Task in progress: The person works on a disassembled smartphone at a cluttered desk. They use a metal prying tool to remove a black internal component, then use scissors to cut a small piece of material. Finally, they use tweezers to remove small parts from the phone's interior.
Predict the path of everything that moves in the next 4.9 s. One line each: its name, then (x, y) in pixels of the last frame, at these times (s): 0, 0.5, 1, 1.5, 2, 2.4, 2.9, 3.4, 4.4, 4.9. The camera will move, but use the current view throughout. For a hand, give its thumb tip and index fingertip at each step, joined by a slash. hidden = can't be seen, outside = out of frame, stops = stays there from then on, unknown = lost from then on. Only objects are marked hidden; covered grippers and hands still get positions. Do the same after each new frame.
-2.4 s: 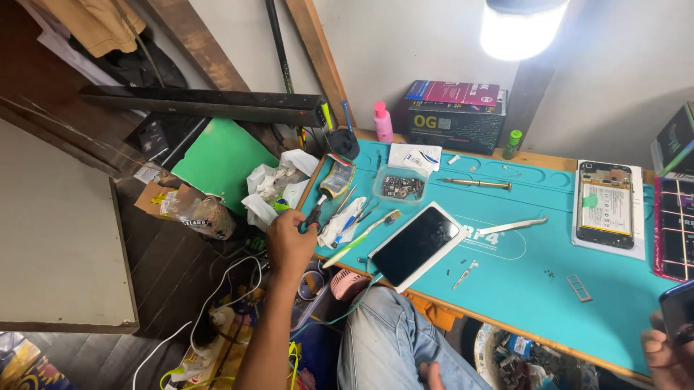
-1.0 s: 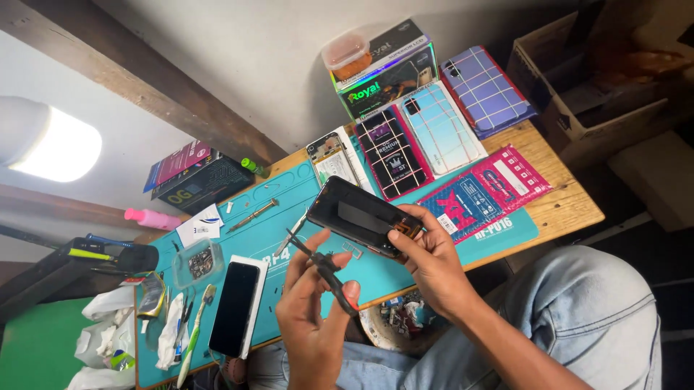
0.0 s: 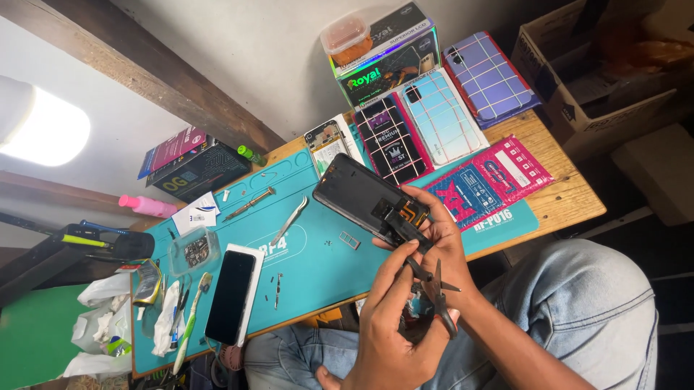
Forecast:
black phone back cover: (369, 202) (370, 199) (375, 194) (383, 191) (376, 195) (371, 202) (369, 208) stops
black and red scissors: (435, 287) (438, 292) (451, 300) (419, 304) (360, 243) (368, 243) (365, 246) stops
left hand: (451, 312)/(434, 256) (458, 317)/(440, 257) (441, 319)/(434, 279) (415, 316)/(411, 287) (352, 271)/(336, 251) (364, 269)/(346, 251) (364, 271)/(351, 263) (360, 273)/(347, 265) (359, 276)/(347, 276) (358, 273)/(345, 266)
right hand: (403, 240)/(401, 191) (405, 249)/(402, 186) (403, 222)/(406, 181) (403, 219)/(410, 176) (402, 221)/(405, 180) (394, 227)/(394, 186) (400, 233)/(386, 191) (393, 235)/(384, 192) stops

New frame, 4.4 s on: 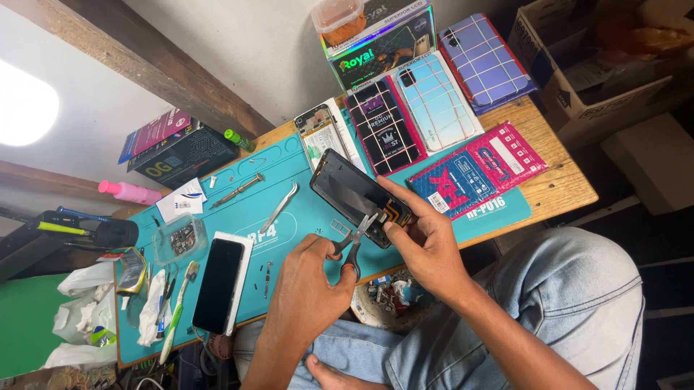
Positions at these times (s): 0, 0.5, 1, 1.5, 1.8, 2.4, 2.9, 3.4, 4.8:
black and red scissors: (355, 239) (354, 239) (352, 240) (351, 240) (352, 240) (351, 241) (350, 242) (323, 232) (246, 200)
left hand: (350, 265)/(338, 265) (349, 261)/(336, 255) (346, 263)/(335, 261) (346, 264)/(336, 263) (344, 264)/(335, 264) (344, 264)/(336, 264) (343, 263)/(334, 271) (326, 255)/(320, 267) (359, 219)/(360, 208)

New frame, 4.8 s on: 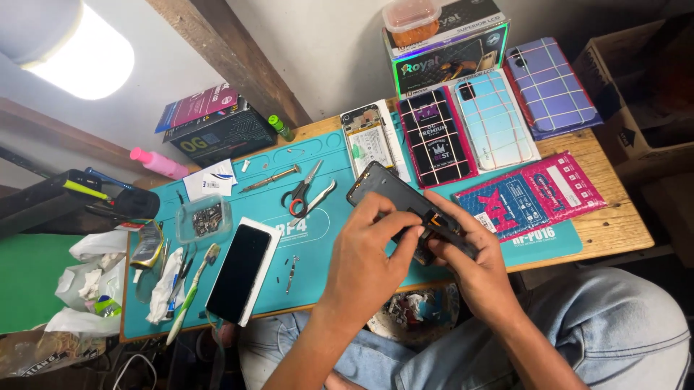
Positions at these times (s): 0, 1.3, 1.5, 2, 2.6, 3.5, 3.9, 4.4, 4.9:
black phone back cover: (399, 203) (421, 198) (404, 222) (409, 235) (411, 228) (430, 218) (432, 219) (439, 219) (442, 220)
curved metal tweezers: (317, 200) (317, 200) (317, 200) (317, 200) (317, 200) (320, 192) (311, 203) (367, 250) (370, 253)
left hand: (414, 228)/(416, 215) (380, 302)/(382, 300) (340, 255)/(338, 232) (355, 253)/(360, 238) (370, 269)/(370, 261) (319, 198)/(314, 193) (312, 203)/(319, 197) (382, 246)/(382, 231) (384, 249)/(384, 229)
right hand: (434, 240)/(428, 193) (454, 230)/(456, 179) (437, 243)/(431, 191) (425, 236)/(429, 200) (436, 230)/(424, 212) (419, 239)/(418, 214) (420, 241)/(423, 223) (423, 238)/(425, 224) (426, 240)/(428, 226)

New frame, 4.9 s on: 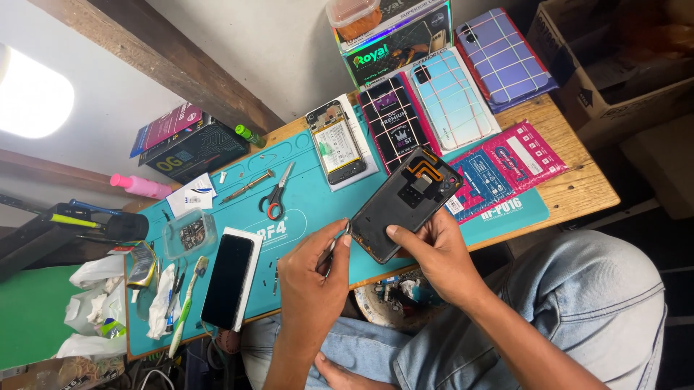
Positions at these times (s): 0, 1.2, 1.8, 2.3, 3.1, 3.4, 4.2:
black phone back cover: (406, 206) (412, 203) (408, 204) (407, 204) (407, 203) (406, 204) (383, 222)
curved metal tweezers: (333, 247) (350, 245) (340, 250) (339, 254) (362, 230) (357, 221) (338, 169)
left hand: (348, 241)/(347, 222) (354, 248)/(360, 227) (357, 243)/(360, 229) (356, 241)/(363, 227) (361, 230)/(363, 223) (363, 223)/(361, 217) (345, 169)/(344, 170)
right hand: (391, 227)/(394, 213) (386, 227)/(382, 203) (383, 229)/(379, 202) (385, 227)/(381, 199) (385, 228)/(378, 204) (382, 232)/(384, 213) (369, 251)/(362, 227)

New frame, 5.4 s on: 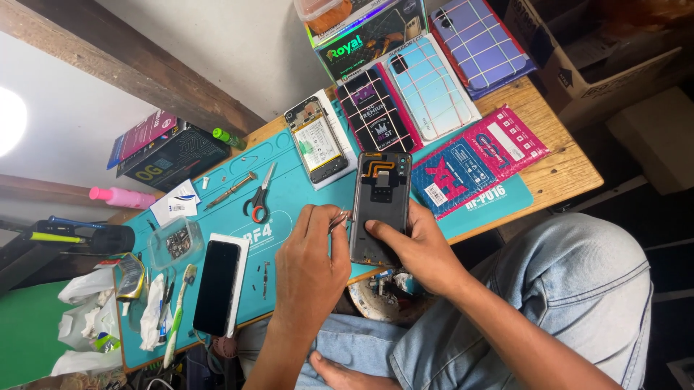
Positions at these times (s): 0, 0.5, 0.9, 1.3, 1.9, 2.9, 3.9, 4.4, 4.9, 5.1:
black phone back cover: (381, 209) (379, 210) (376, 211) (374, 213) (375, 212) (385, 228) (388, 230) (391, 226) (404, 213) (404, 215)
curved metal tweezers: (335, 223) (326, 198) (316, 177) (308, 153) (322, 164) (361, 188) (331, 179) (277, 239) (314, 289) (321, 301)
left hand: (336, 225)/(340, 220) (330, 195)/(338, 194) (320, 167)/(324, 166) (314, 145)/(321, 148) (329, 163)/(342, 169) (358, 193)/(361, 186) (338, 176)/(345, 176) (299, 228)/(300, 233) (323, 285)/(335, 275) (343, 297)/(341, 291)
right hand: (370, 221)/(368, 210) (355, 217)/(352, 214) (349, 227)/(345, 220) (350, 229)/(344, 219) (357, 214)/(349, 200) (381, 199)/(378, 204) (366, 204)/(362, 206) (381, 204)/(373, 195) (399, 192)/(392, 175) (399, 193)/(389, 183)

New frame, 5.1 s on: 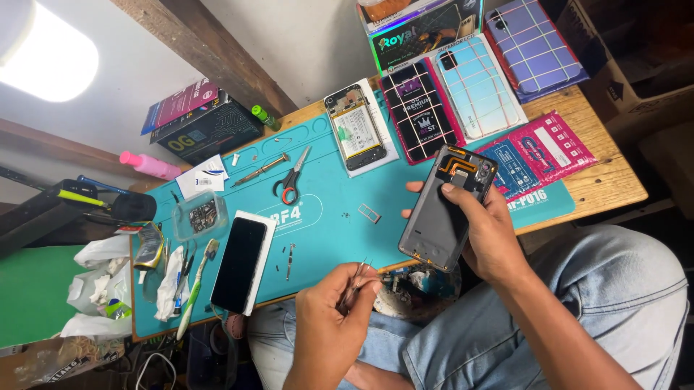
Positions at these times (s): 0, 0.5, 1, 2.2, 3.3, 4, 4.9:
black phone back cover: (447, 208) (455, 206) (455, 206) (431, 206) (391, 268) (382, 252) (381, 254)
curved metal tweezers: (352, 286) (369, 297) (372, 296) (359, 254) (339, 201) (349, 230) (357, 225)
left hand: (375, 285)/(373, 279) (368, 295)/(390, 290) (389, 292)/(397, 287) (380, 241)/(383, 248) (349, 194)/(366, 186) (364, 221)/(371, 212) (373, 217)/(380, 209)
right hand: (445, 186)/(433, 176) (454, 184)/(441, 172) (455, 182)/(438, 175) (462, 185)/(423, 179) (412, 237)/(386, 192) (401, 245)/(386, 191) (395, 260)/(383, 195)

